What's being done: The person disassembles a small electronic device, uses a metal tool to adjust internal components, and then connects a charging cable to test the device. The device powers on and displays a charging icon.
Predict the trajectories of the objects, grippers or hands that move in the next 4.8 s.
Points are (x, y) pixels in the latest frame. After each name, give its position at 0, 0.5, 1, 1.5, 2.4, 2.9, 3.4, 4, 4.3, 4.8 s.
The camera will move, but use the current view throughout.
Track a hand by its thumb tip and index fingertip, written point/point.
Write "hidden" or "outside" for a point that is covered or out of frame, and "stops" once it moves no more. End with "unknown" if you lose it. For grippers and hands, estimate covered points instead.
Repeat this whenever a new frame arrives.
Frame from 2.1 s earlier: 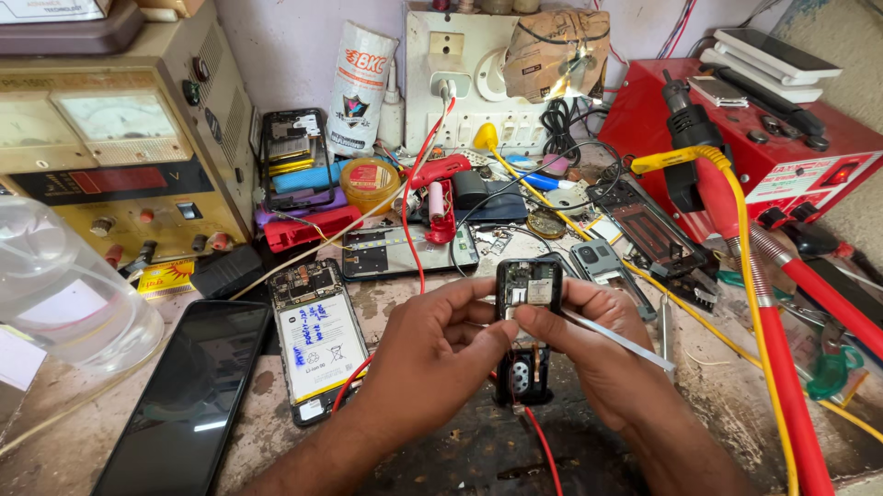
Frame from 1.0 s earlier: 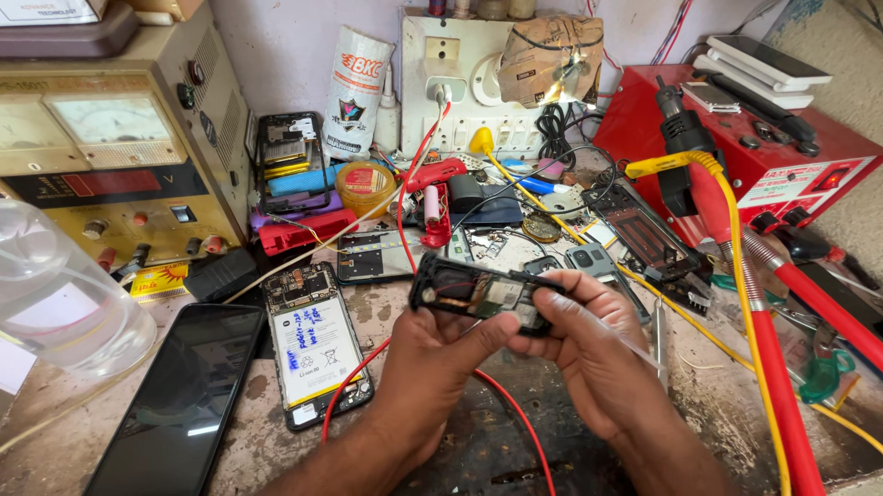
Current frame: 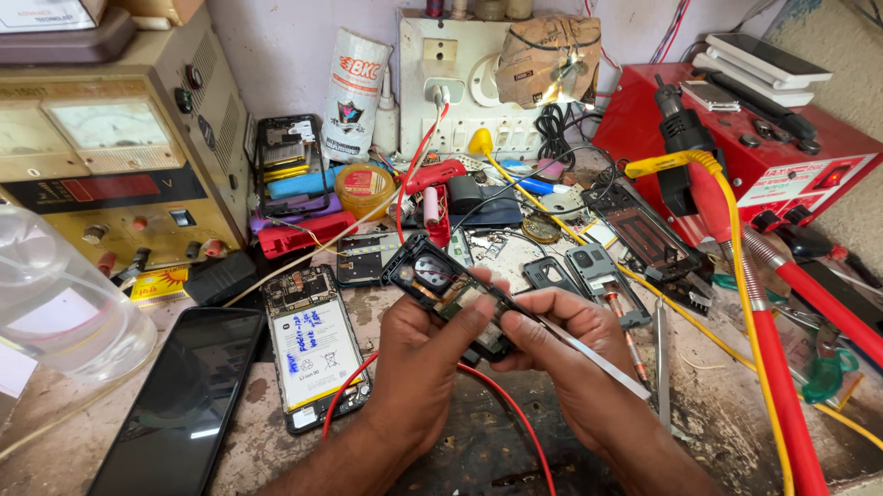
small black keypad phone body: (453, 295) (449, 295) (469, 307) (467, 306) (506, 353) (505, 358) (497, 378) stops
straight metal tweezers: (582, 350) (581, 353) (585, 371) (572, 371) (603, 347) (609, 342) (588, 356) (605, 354) (614, 352) (613, 354)
left hand: (482, 305)/(482, 282) (481, 306)/(482, 281) (490, 315)/(501, 293) (489, 314)/(499, 295) (493, 312)/(492, 337) (502, 326)/(520, 302) (502, 340)/(514, 308) (512, 354)/(504, 293) (513, 365)/(514, 291) (510, 363)/(514, 288)
right hand: (512, 316)/(504, 307) (513, 323)/(501, 312) (512, 322)/(501, 326) (507, 324)/(497, 325) (540, 312)/(530, 298) (552, 294)/(536, 275) (520, 320)/(506, 288) (535, 313)/(526, 301) (537, 309)/(530, 293) (538, 311)/(532, 292)

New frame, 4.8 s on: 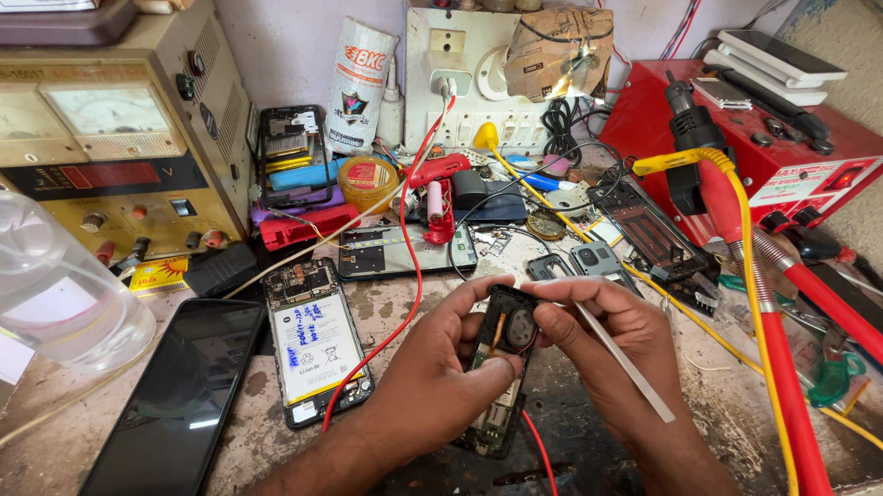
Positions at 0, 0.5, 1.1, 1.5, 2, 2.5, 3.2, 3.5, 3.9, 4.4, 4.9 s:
small black keypad phone body: (499, 373) (500, 372) (496, 369) (490, 354) (492, 341) (494, 342) (498, 345) (495, 357) (491, 370) stops
straight metal tweezers: (620, 357) (621, 358) (616, 361) (619, 369) (613, 373) (610, 374) (623, 361) (619, 355) (624, 347) (614, 351) (606, 353)
left hand: (515, 364)/(520, 288) (517, 361)/(517, 284) (528, 358)/(518, 297) (521, 354)/(510, 293) (523, 355)/(515, 292) (522, 355)/(508, 293) (525, 366)/(513, 309) (524, 359)/(518, 303) (517, 353)/(506, 301) (509, 348)/(504, 287) (510, 346)/(499, 285)
right hand: (544, 312)/(538, 292) (548, 311)/(541, 291) (540, 320)/(536, 299) (542, 326)/(544, 298) (537, 331)/(542, 306) (538, 330)/(542, 311) (544, 324)/(541, 300) (542, 316)/(528, 296) (563, 299)/(532, 286) (533, 335)/(528, 284) (528, 335)/(523, 285)

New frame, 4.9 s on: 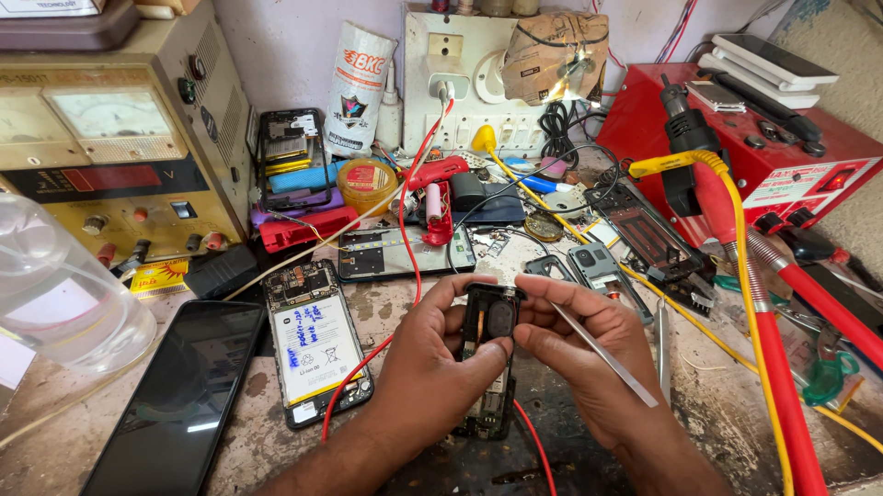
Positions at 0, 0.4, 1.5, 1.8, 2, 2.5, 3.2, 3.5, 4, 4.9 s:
small black keypad phone body: (488, 362) (486, 358) (490, 360) (489, 359) (488, 358) (490, 358) (493, 357) (479, 343) (470, 334) (485, 313)
straight metal tweezers: (602, 351) (593, 350) (592, 347) (583, 351) (585, 349) (588, 348) (588, 343) (626, 326) (523, 363) (525, 369)
left hand: (507, 344)/(497, 284) (505, 346)/(496, 287) (502, 348)/(495, 287) (499, 348)/(496, 283) (496, 345)/(492, 282) (497, 347)/(493, 275) (495, 322)/(497, 286) (473, 305)/(476, 279) (448, 274)/(467, 276) (443, 279)/(455, 284)
right hand: (525, 335)/(519, 285) (524, 335)/(519, 288) (527, 334)/(518, 283) (518, 341)/(514, 280) (517, 343)/(514, 280) (520, 339)/(515, 280) (524, 329)/(517, 277) (564, 313)/(532, 301) (530, 379)/(540, 354) (589, 289)/(571, 280)

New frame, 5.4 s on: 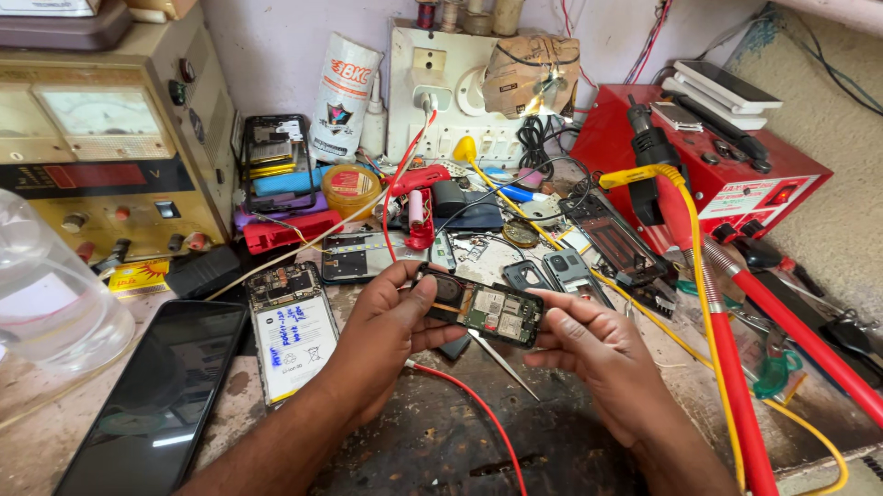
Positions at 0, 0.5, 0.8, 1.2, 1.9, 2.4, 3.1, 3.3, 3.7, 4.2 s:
small black keypad phone body: (479, 304) (478, 305) (492, 311) (475, 300) (513, 310) (498, 298) (453, 286) (456, 289) (448, 276) (440, 268)
curved-tip metal tweezers: (631, 311) (631, 311) (631, 311) (631, 311) (631, 311) (631, 311) (630, 362) (649, 304) (641, 335) (565, 375)
left hand: (430, 279)/(447, 277) (437, 282)/(449, 275) (459, 301)/(466, 282) (427, 279)/(434, 255) (499, 355)/(508, 319) (487, 351)/(508, 330) (469, 319)/(464, 288) (475, 318)/(477, 300) (470, 314)/(472, 294) (467, 308)/(471, 281)
right hand: (553, 314)/(529, 296) (534, 335)/(524, 291) (540, 340)/(525, 298) (532, 348)/(534, 281) (500, 352)/(544, 281) (495, 361)/(541, 289) (625, 324)/(637, 318) (644, 320)/(659, 309) (663, 322)/(659, 279) (607, 408)/(577, 362)

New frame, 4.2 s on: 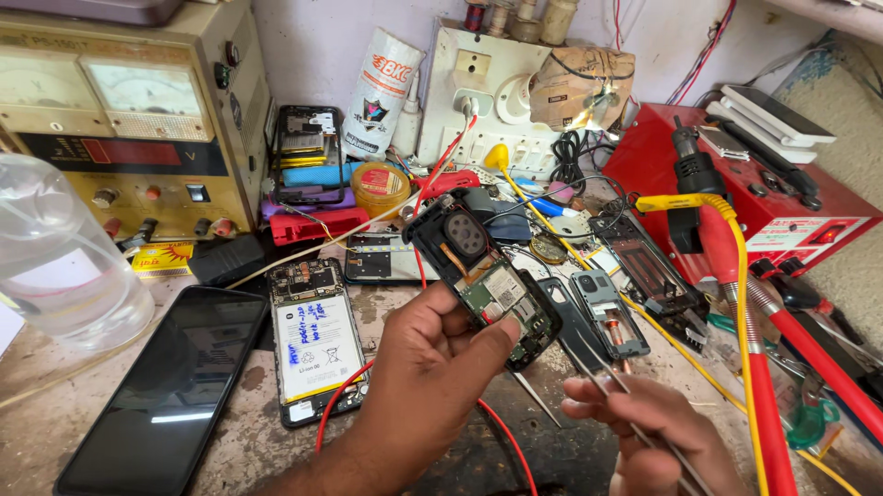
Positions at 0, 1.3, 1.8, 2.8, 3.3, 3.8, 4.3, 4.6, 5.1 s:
small black keypad phone body: (483, 281) (477, 279) (478, 280) (472, 276) (486, 293) (493, 310) (498, 327) (496, 323) (504, 321)
curved-tip metal tweezers: (632, 420) (586, 427) (598, 425) (595, 430) (686, 323) hidden hidden hidden (682, 358)
grey phone rear housing frame: (610, 313) (610, 313) (610, 313) (610, 313) (610, 313) (610, 313) (608, 310) (611, 284) (499, 319)
left hand: (509, 327)/(514, 298) (503, 323)/(506, 302) (501, 323)/(503, 304) (496, 316)/(498, 302) (504, 331)/(510, 303) (500, 323)/(498, 292) (479, 308)/(503, 317) (468, 307)/(497, 315) (479, 309)/(512, 304)
right hand: (650, 449)/(617, 394) (538, 392)/(561, 392) (543, 389)/(562, 378) (534, 385)/(551, 376) (658, 343)/(703, 360) (601, 329)/(636, 306) (600, 341)/(631, 306) (596, 333)/(639, 288) (492, 383)/(546, 314)

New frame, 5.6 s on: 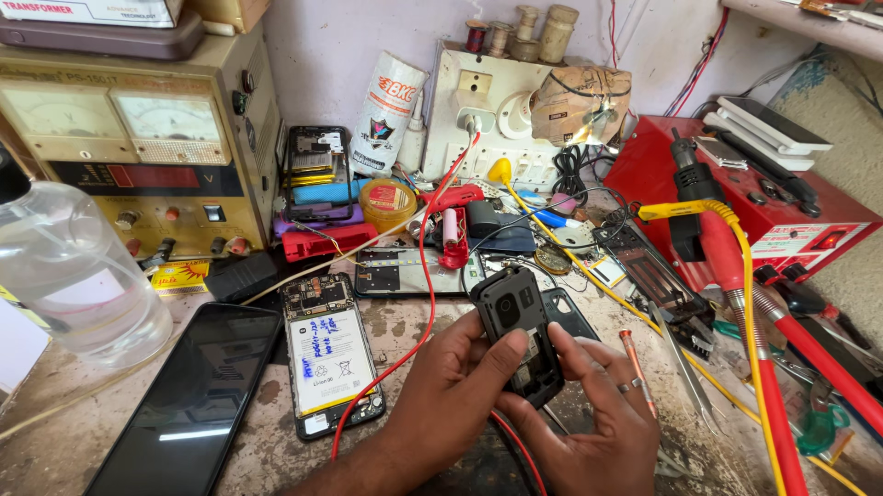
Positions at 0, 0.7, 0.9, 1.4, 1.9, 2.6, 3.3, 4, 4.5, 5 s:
small black keypad phone body: (519, 336) (517, 343) (511, 348) (522, 350) (539, 351) (549, 348) (554, 357) (562, 343) (548, 351) (481, 283)
grey phone rear housing frame: (519, 332) (516, 339) (512, 344) (524, 352) (548, 357) (555, 352) (564, 364) (576, 348) (567, 357) (494, 285)
red charging cable: (359, 395) (359, 395) (359, 395) (359, 395) (359, 395) (359, 395) (359, 395) (359, 395) (359, 395) (424, 415)
left hand: (517, 339)/(531, 326) (517, 343)/(522, 332) (514, 342)/(516, 337) (509, 340)/(513, 321) (527, 365)/(529, 339) (532, 365)/(528, 327) (535, 373)/(543, 334) (525, 362)/(537, 321) (536, 363)/(537, 334) (456, 285)/(456, 277)
right hand: (504, 401)/(555, 328) (501, 408)/(550, 333) (501, 410)/(547, 334) (582, 350)/(565, 324) (582, 364)/(570, 339) (586, 360)/(575, 335) (552, 382)/(565, 334) (602, 359)/(612, 322) (563, 358)/(589, 311) (447, 434)/(451, 413)

